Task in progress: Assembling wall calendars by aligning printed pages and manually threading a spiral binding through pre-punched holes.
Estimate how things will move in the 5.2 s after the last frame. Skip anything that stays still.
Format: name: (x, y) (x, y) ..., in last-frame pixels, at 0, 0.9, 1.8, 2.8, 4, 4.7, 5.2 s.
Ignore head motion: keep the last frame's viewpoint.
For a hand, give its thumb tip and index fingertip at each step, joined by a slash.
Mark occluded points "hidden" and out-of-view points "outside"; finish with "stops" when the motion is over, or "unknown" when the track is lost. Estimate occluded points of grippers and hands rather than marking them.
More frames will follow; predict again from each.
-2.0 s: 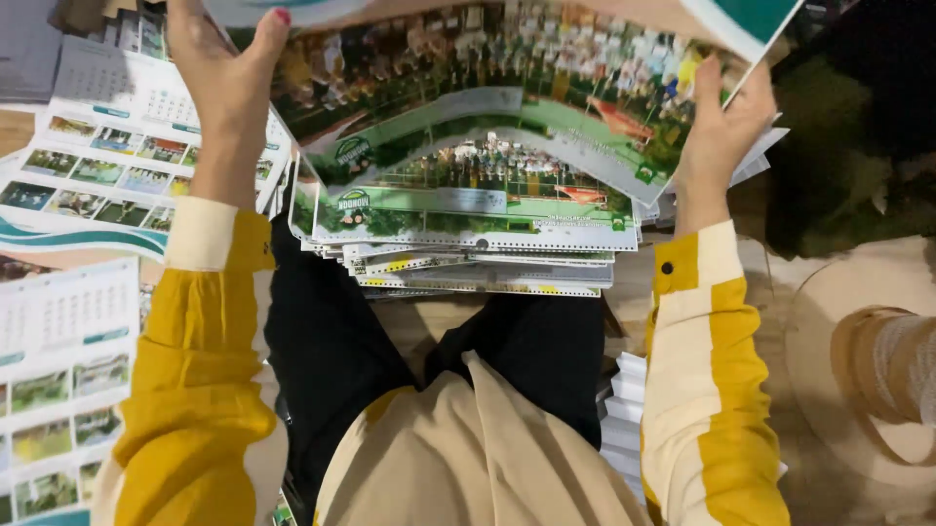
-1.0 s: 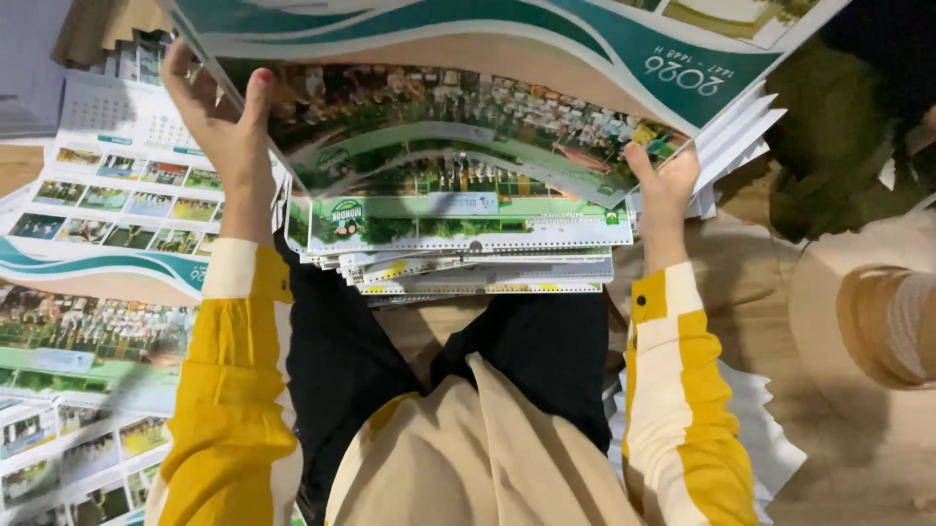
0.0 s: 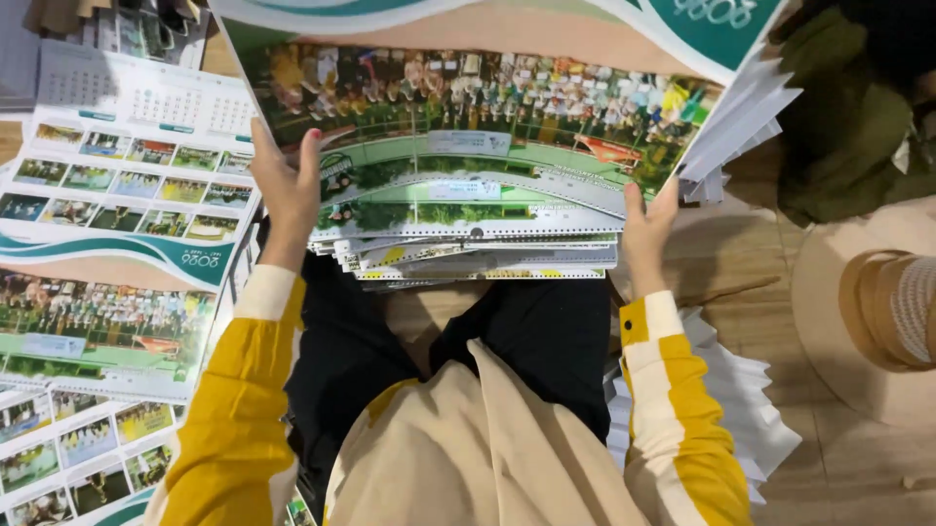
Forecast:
2026 wall calendar with punched pages: (483, 80) (459, 156) (463, 162) (469, 167) stops
white spiral binding wire: hidden hidden hidden hidden (582, 282) (567, 332) (563, 290)
left hand: (316, 123)/(271, 100) (316, 211)/(286, 189) (317, 281)/(291, 235) (450, 281)/(456, 272) (522, 301)/(526, 294) (535, 293)/(538, 289) (539, 281)/(537, 280)
right hand: (628, 182)/(663, 164) (605, 240)/(628, 211) (599, 265)/(627, 226) (638, 427)/(645, 406) (587, 286)/(581, 270) (551, 312)/(534, 301) (601, 291)/(588, 285)

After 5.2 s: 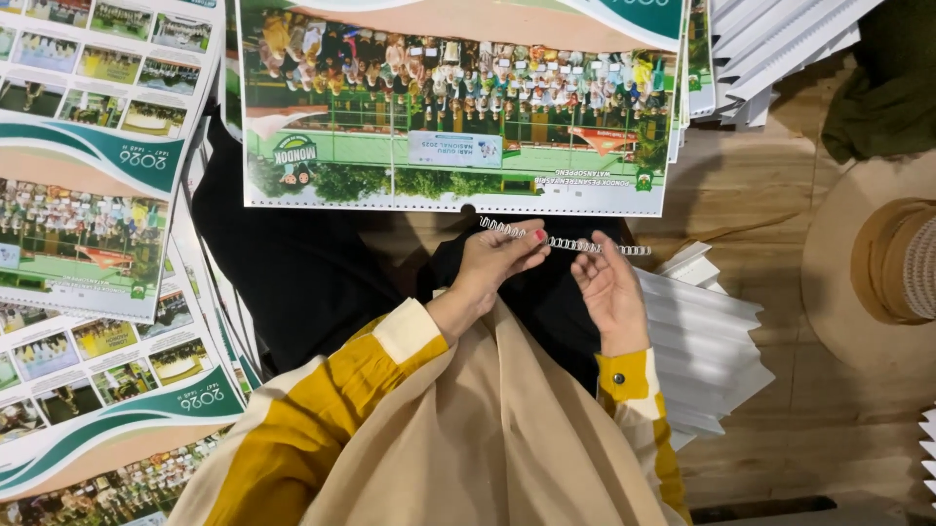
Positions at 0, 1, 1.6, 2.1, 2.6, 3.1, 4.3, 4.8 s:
white spiral binding wire: (565, 243) (569, 221) (568, 219) (562, 219) (561, 215) (563, 215) (565, 217) (568, 221)
left hand: (538, 234)/(537, 229) (536, 212)/(532, 229) (534, 212)/(534, 227) (527, 208)/(517, 219) (523, 208)/(518, 217) (527, 207)/(524, 213) (530, 213)/(526, 215) (527, 216)/(527, 217)
right hand: (609, 246)/(594, 236) (613, 208)/(609, 226) (613, 210)/(610, 229) (606, 210)/(601, 225) (604, 211)/(597, 222) (608, 211)/(599, 219) (611, 212)/(603, 215) (610, 216)/(608, 224)

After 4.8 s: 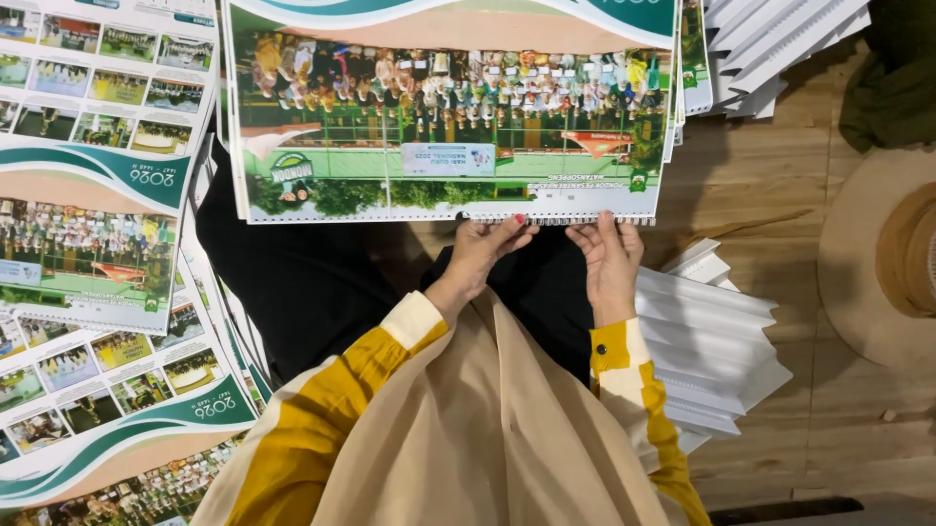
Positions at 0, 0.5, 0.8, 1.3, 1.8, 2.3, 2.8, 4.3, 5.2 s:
white spiral binding wire: (563, 221) (562, 224) (574, 241) (570, 242) (564, 244) (572, 260) (565, 223) (554, 221) (545, 215)
left hand: (520, 218)/(521, 219) (470, 225)/(466, 216) (452, 217)/(457, 217) (451, 211)/(451, 213) (456, 207)/(460, 211) (498, 280)/(493, 232) (507, 225)/(509, 223) (499, 212)/(496, 218) (499, 208)/(480, 224)
right hand: (606, 214)/(604, 222) (606, 222)/(660, 213) (613, 232)/(663, 207) (603, 233)/(654, 203) (603, 233)/(656, 199) (619, 245)/(616, 226) (606, 219)/(605, 217) (596, 213)/(594, 220) (585, 206)/(585, 216)

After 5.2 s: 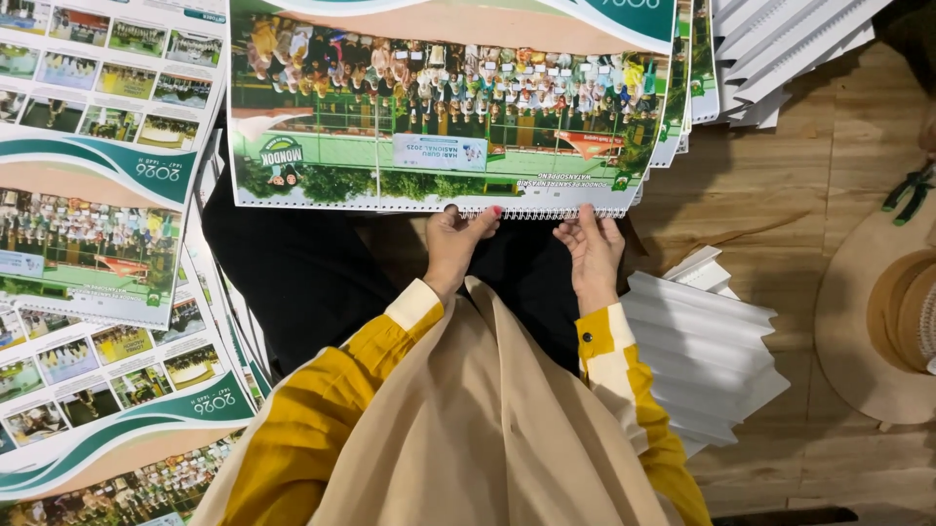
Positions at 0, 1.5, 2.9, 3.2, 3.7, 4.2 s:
white spiral binding wire: (544, 215) (540, 211) (583, 207) stops
white spiral binding wire: hidden hidden hidden (710, 308) (500, 237) (458, 233)
left hand: (500, 208)/(480, 224) (497, 209)/(482, 221) (475, 235)/(481, 230) (494, 275)/(502, 264) (451, 245)/(456, 233) (401, 236)/(407, 238)
right hand: (586, 208)/(586, 218) (578, 207)/(573, 215) (622, 384)/(627, 384) (679, 306)/(680, 301) (511, 243)/(500, 230) (462, 233)/(446, 223)

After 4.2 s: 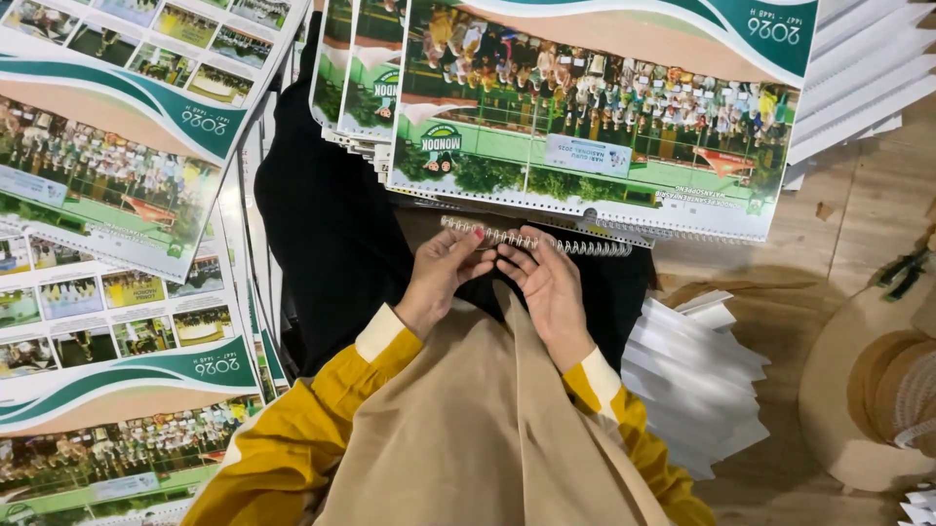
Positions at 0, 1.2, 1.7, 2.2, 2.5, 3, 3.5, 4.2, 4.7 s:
white spiral binding wire: (535, 241) (488, 207) stops
left hand: (476, 234)/(478, 237) (440, 193)/(436, 207) (438, 192)/(430, 207) (438, 194)/(432, 202) (438, 194)/(432, 199) (437, 192)/(427, 197) (449, 193)/(437, 193) (429, 187)/(425, 194) (451, 188)/(436, 200)
right hand: (544, 242)/(525, 230) (520, 207)/(516, 225) (532, 205)/(525, 223) (529, 210)/(526, 226) (525, 203)/(523, 219) (535, 204)/(538, 218) (526, 208)/(527, 212) (566, 209)/(553, 218) (550, 205)/(555, 223)

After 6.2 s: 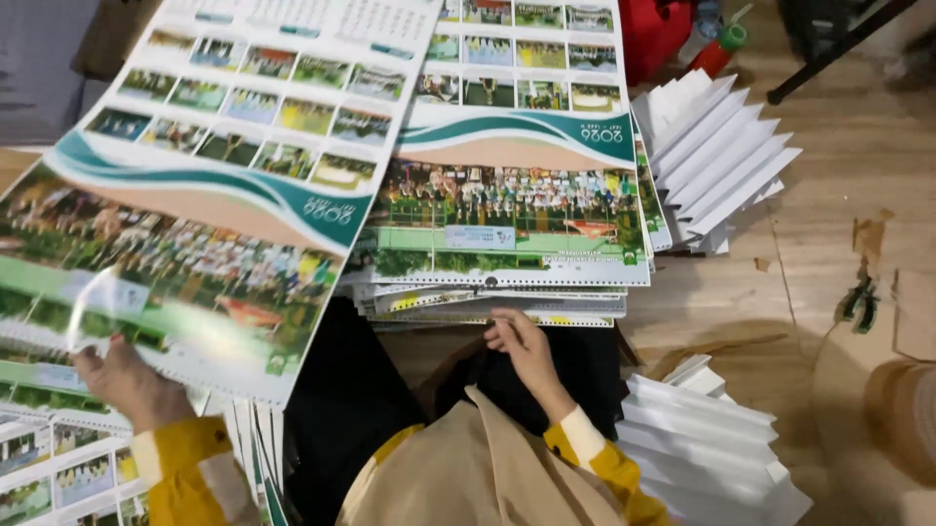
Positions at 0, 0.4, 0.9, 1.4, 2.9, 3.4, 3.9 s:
2026 wall calendar with punched pages: (219, 175) (153, 292) (163, 280) (381, 246) stops
white spiral binding wire: (205, 389) (188, 417) (200, 424) (223, 414) stops
white spiral binding wire: (37, 348) (44, 449) (64, 439) (95, 423) stops
2026 wall calendar with punched pages: (512, 139) (512, 139) (512, 139) (524, 147) (590, 125) (538, 116) (538, 116)
left hand: (123, 340)/(86, 322) (105, 427)/(86, 442) (57, 386)/outside (509, 243)/(537, 220) (602, 110)/(610, 77) (782, 394)/(797, 408) (683, 461)/(713, 431)
right hand: (500, 323)/(490, 314) (583, 312)/(574, 306) (607, 275)/(597, 279) (618, 252)/(598, 249) (410, 246)/(405, 254) unknown

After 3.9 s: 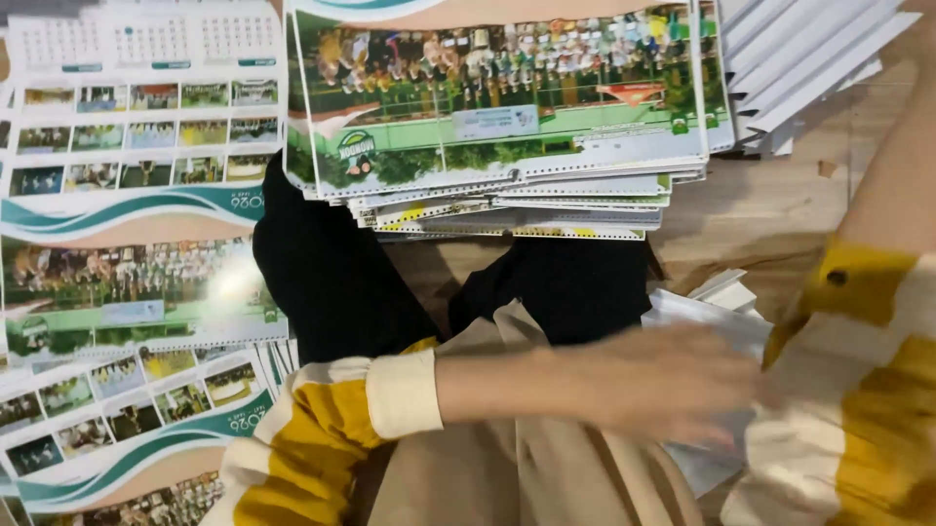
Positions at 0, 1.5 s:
2026 wall calendar with punched pages: (497, 73) (504, 23)
left hand: (728, 428)/(773, 402) (500, 122)/(522, 108)

